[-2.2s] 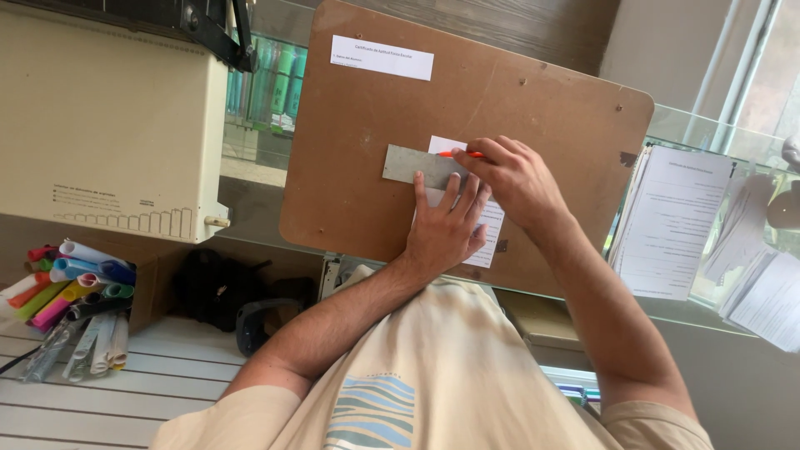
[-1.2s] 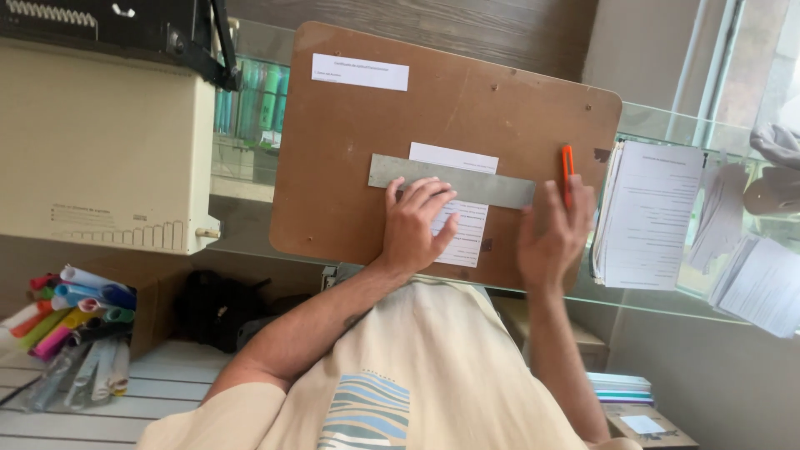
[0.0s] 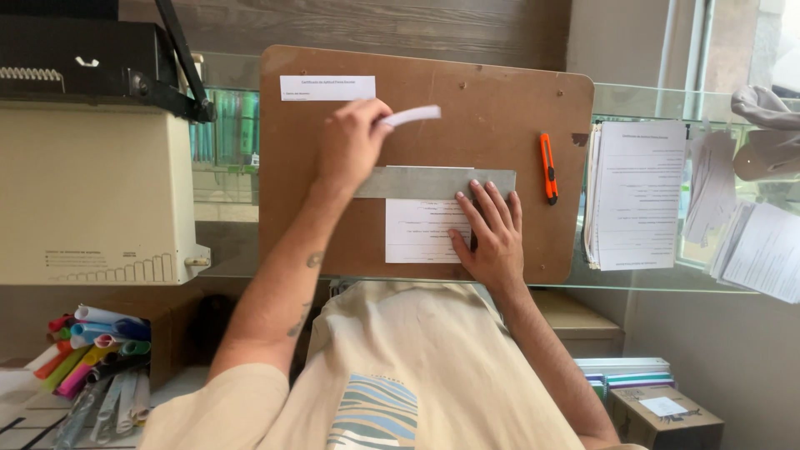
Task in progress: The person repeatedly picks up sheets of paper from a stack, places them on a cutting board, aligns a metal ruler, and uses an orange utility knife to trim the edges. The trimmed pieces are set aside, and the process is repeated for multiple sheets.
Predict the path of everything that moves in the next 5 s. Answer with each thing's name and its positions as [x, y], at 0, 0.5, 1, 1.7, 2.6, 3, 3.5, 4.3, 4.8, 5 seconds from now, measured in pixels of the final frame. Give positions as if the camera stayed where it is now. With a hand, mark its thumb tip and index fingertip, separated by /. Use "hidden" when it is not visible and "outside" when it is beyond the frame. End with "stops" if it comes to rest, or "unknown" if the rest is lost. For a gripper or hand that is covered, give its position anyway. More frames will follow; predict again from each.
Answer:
printed paper sheet: [428, 216] [428, 216] [428, 216] [428, 216] [428, 216] [450, 220] [441, 252] [610, 251] [779, 265] [770, 255]
white paper strip with heading: [328, 87] [328, 87] [331, 95] [475, 210] hidden hidden hidden hidden hidden hidden
narrow white paper strip: [402, 116] [334, 83] [335, 84] [474, 204] [701, 198] hidden hidden hidden hidden hidden
left hand: [391, 126]/[390, 119] [323, 109]/[305, 73] [324, 105]/[309, 87] [472, 230]/[462, 229] [501, 242]/[504, 241] [489, 255]/[481, 237] [456, 288]/[461, 266] [607, 262]/[619, 264] [558, 209]/[569, 195] [552, 207]/[560, 190]
right hand: [452, 229]/[458, 195] [453, 225]/[459, 194] [453, 226]/[459, 195] [491, 239]/[478, 219] [713, 211]/[724, 200] [614, 203]/[617, 190] [481, 244]/[481, 193] [611, 247]/[615, 223] outside outside

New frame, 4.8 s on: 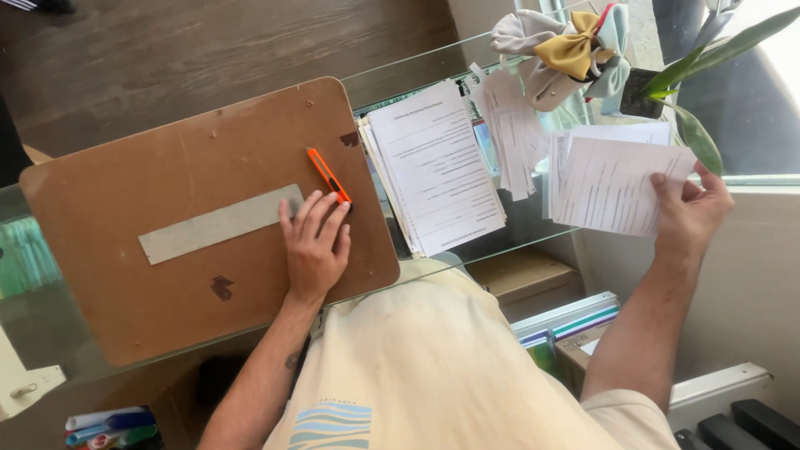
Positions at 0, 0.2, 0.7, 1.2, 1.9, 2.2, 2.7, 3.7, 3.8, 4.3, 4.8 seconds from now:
metal ruler: [222, 224] [222, 224] [222, 224] [222, 224] [222, 224] [218, 229] [222, 224] [223, 219] [216, 223] [197, 227] [218, 220]
printed paper sheet: [436, 167] [436, 167] [436, 167] [461, 222] [317, 253] [171, 292] [105, 302] [204, 258] [200, 253] [181, 257] [181, 257]
white paper strip with heading: hidden hidden hidden hidden [301, 185] [147, 238] [113, 231] [245, 175] [238, 175] [218, 182] [218, 182]
left hand: [344, 222]/[347, 206] [339, 221]/[340, 202] [462, 261]/[471, 234] [448, 265]/[473, 255] [270, 259]/[272, 237] [143, 303]/[127, 298] [79, 305]/[60, 298] [227, 303]/[208, 279] [228, 302]/[205, 278] [216, 289]/[190, 266] [243, 256]/[212, 222]
right hand: [656, 171]/[686, 159] [656, 161]/[686, 157] [569, 174]/[576, 164] [589, 168]/[580, 158] [335, 238]/[336, 232] [254, 242]/[239, 226] [259, 233]/[244, 207] [228, 245]/[221, 221] [213, 245]/[209, 226] [212, 227]/[203, 209] [244, 241]/[230, 219]

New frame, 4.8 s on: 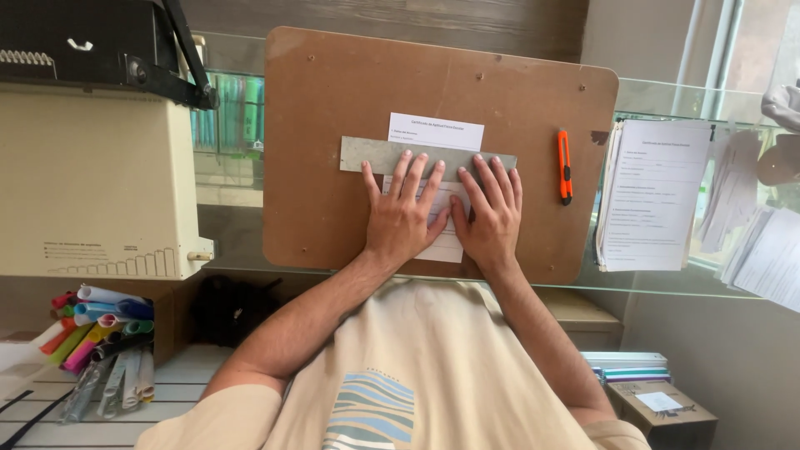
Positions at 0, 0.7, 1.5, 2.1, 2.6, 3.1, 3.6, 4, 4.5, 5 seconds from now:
orange utility knife: [565, 166] [565, 166] [565, 166] [565, 166] [530, 138] [412, 133] [420, 134] [464, 140] [535, 148] [566, 153]
metal ruler: [429, 162] [429, 160] [427, 156] [427, 156] [427, 156] [427, 156] [427, 156] [427, 156] [427, 156] [430, 188]
right hand: [454, 194]/[461, 169] [453, 192]/[459, 168] [453, 192]/[459, 168] [542, 170]/[556, 155] [533, 151]/[543, 134] [437, 138]/[409, 131] [442, 139]/[413, 131] [494, 143]/[460, 137] [586, 152]/[529, 147] [546, 186]/[573, 157]

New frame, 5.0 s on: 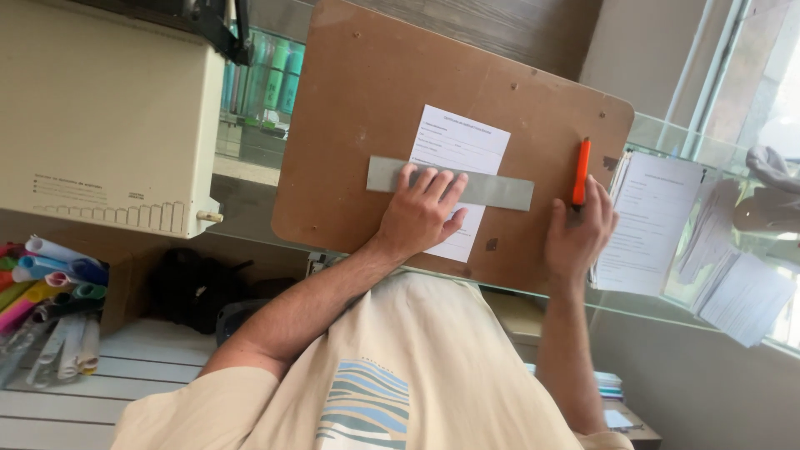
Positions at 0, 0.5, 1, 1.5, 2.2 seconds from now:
white paper strip with heading: [466, 129] [466, 129] [463, 134] [431, 107] [512, 277]
left hand: [463, 209]/[466, 177] [439, 150]/[456, 118] [440, 129]/[442, 121] [411, 124]/[403, 114] [504, 271]/[517, 253]
right hand: [556, 202]/[588, 177] [447, 233]/[461, 197] [446, 233]/[461, 198] [447, 234]/[461, 199] [521, 272]/[522, 250]

